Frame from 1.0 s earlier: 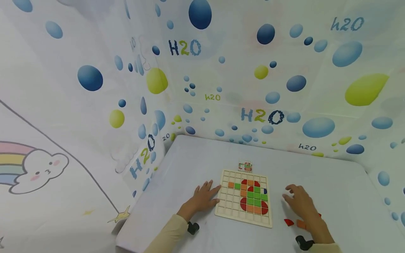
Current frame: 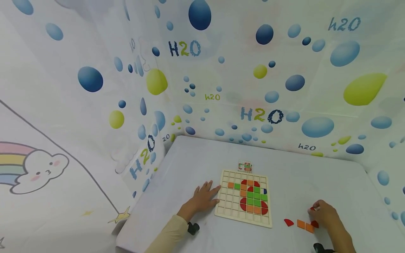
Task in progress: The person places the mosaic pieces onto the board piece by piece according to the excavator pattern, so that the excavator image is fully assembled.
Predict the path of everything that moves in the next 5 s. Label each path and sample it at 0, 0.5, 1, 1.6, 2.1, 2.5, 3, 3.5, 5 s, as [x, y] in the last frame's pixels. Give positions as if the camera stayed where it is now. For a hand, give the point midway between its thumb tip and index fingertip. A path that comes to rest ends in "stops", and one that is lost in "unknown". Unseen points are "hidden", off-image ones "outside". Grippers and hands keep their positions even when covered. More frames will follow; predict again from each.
red quarter-circle tile: [313, 209] [305, 207] [302, 202] [295, 195] [274, 181] [250, 177] [227, 182] stops
right hand: [306, 211] [300, 209] [296, 203] [292, 196] [270, 183] [244, 178] [222, 182] [219, 185] [292, 221]

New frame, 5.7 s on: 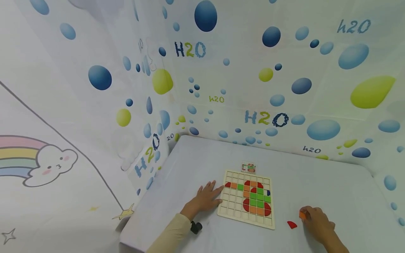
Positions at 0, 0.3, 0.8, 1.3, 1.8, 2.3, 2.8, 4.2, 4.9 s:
orange square tile: [302, 215] [301, 209] [289, 199] [276, 190] [261, 183] [231, 188] [225, 191] stops
right hand: [298, 217] [296, 210] [284, 198] [272, 190] [256, 183] [225, 188] [220, 194] [281, 208] unknown

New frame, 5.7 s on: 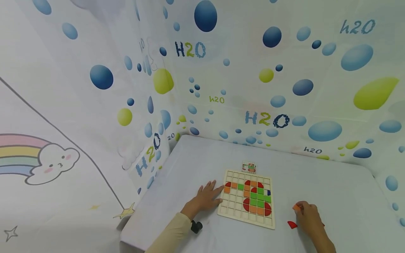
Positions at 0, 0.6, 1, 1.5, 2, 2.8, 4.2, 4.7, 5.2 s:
orange square tile: [297, 208] [262, 191] [231, 191] [226, 195] stops
red quarter-circle tile: [292, 225] [292, 225] [292, 225] [292, 225] [292, 225] [291, 224] [291, 209] [280, 192] [236, 197]
right hand: [292, 208] [256, 190] [225, 192] [221, 198] [221, 199] [283, 224] [285, 210] [275, 194] [230, 197]

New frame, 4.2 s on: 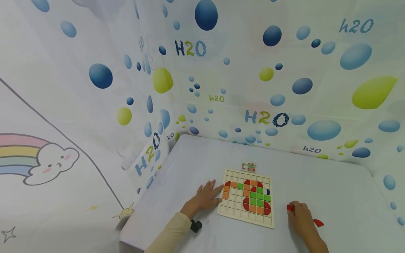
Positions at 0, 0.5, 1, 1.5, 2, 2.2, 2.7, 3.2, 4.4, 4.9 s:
red quarter-circle tile: [290, 208] [280, 191] [236, 196] [224, 202] stops
red quarter-circle tile: [319, 223] [319, 223] [319, 223] [319, 223] [319, 223] [319, 223] [319, 223] hidden [300, 214] [297, 211]
right hand: [284, 208] [274, 193] [230, 197] [219, 204] [219, 203] [219, 203] [246, 198] unknown

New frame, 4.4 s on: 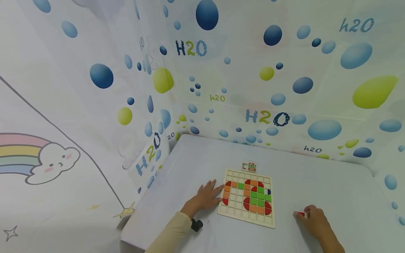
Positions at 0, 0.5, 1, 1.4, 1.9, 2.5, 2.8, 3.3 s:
red quarter-circle tile: [301, 214] [297, 211] [284, 199] [257, 193] [232, 201] stops
right hand: [295, 215] [291, 212] [277, 200] [250, 195] [226, 202] stops

